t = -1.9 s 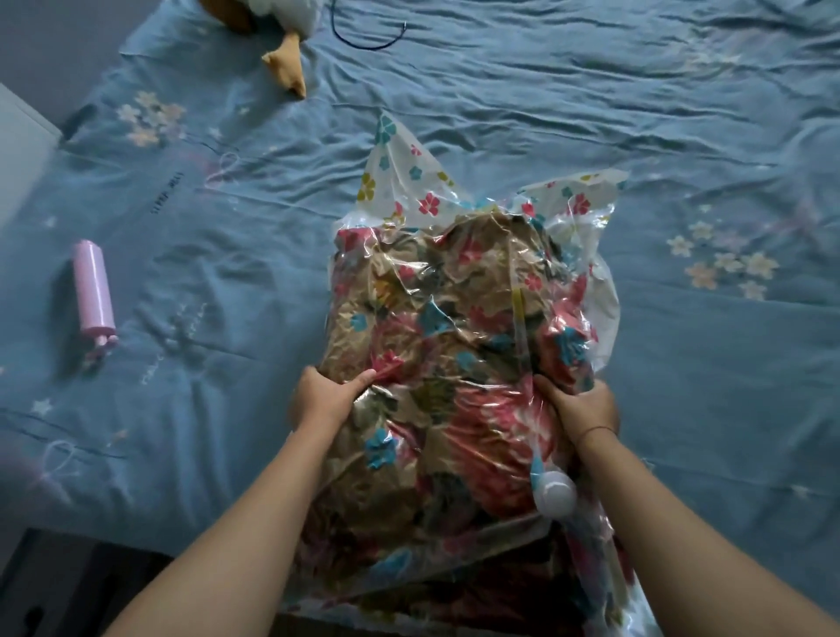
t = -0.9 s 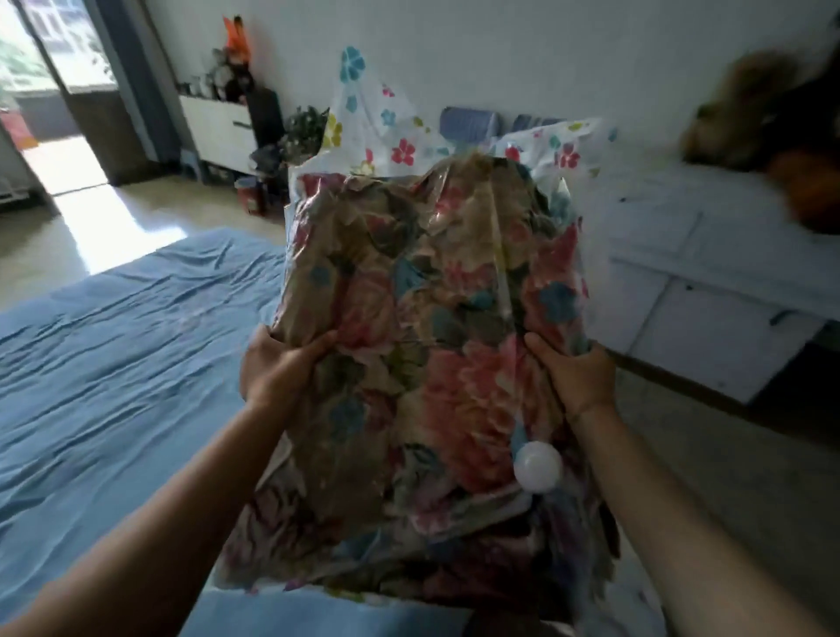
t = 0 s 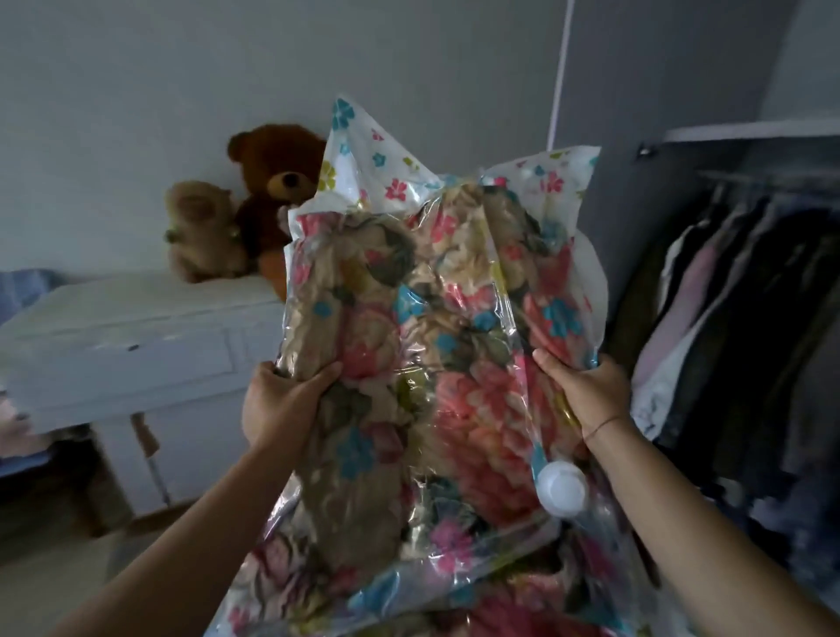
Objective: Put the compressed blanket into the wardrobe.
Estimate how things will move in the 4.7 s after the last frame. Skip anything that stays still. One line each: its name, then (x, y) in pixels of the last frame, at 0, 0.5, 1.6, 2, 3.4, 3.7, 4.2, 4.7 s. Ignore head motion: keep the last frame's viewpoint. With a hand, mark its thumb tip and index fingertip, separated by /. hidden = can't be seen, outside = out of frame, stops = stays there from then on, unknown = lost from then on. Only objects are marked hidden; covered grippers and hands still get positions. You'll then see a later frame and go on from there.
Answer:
vacuum-bagged floral blanket: (440, 401) (595, 294) outside outside (788, 98) (796, 96) (830, 88) (813, 77)
left hand: (340, 358)/(298, 374) (531, 242)/(498, 253) (778, 42)/(747, 55) (818, 25)/(781, 18) (745, 81)/(773, 70) (756, 70)/(773, 83) (782, 63)/(814, 63) (752, 45)/(811, 38)
right hand: (533, 350)/(558, 353) (706, 272)/(731, 279) outside outside (784, 86)/(835, 46) (778, 103)/(827, 59) outside (758, 96)/(837, 40)

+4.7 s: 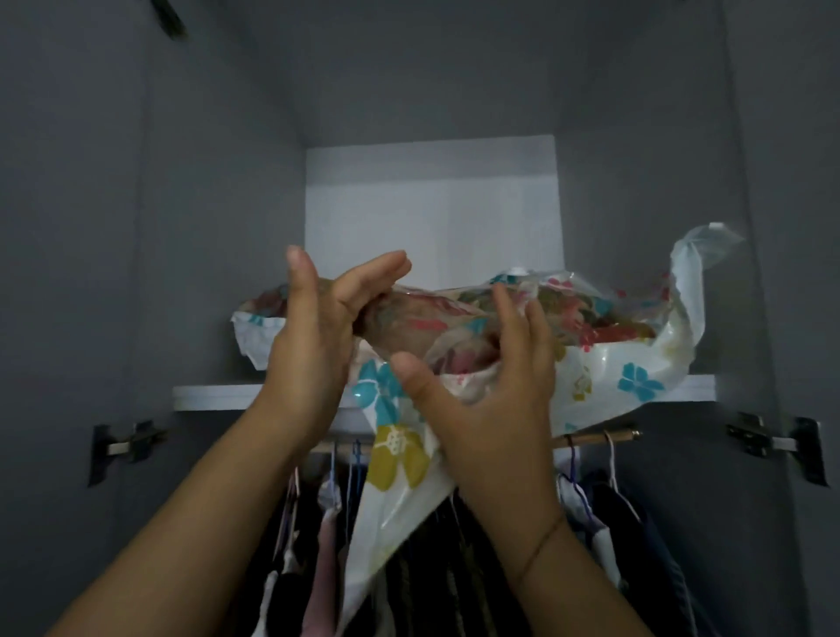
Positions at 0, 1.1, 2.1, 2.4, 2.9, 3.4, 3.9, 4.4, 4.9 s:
vacuum-bagged floral blanket: (459, 335) (449, 324) (654, 460) stops
wardrobe door with flower design: (59, 341) (59, 341) (59, 341) (59, 341) (59, 341) outside outside (281, 624) (262, 600)
left hand: (309, 237)/(416, 254) (401, 324)/(375, 289) (362, 449)/(333, 393) outside/(170, 567) unknown
right hand: (385, 378)/(486, 262) (523, 325)/(559, 290) (473, 429)/(495, 380) outside/(299, 578) unknown

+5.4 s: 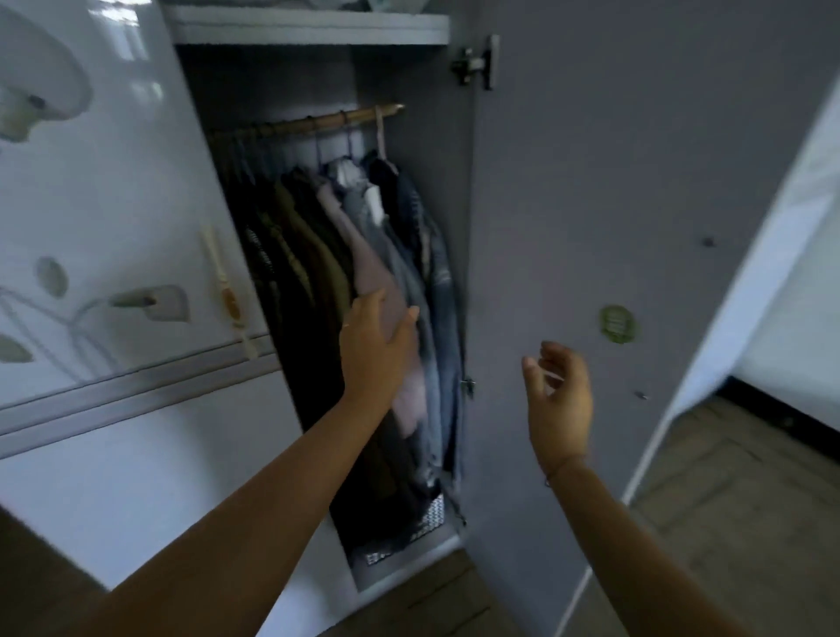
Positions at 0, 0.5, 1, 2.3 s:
wardrobe door with heart design: (610, 263) (605, 259) (506, 314) (375, 241)
left hand: (415, 306)/(390, 293) (731, 285)/(662, 215) (523, 298)/(489, 253) (245, 240)/(195, 190)
right hand: (529, 359)/(540, 346) (690, 353)/(695, 331) (527, 382)/(514, 374) (282, 303)/(284, 313)

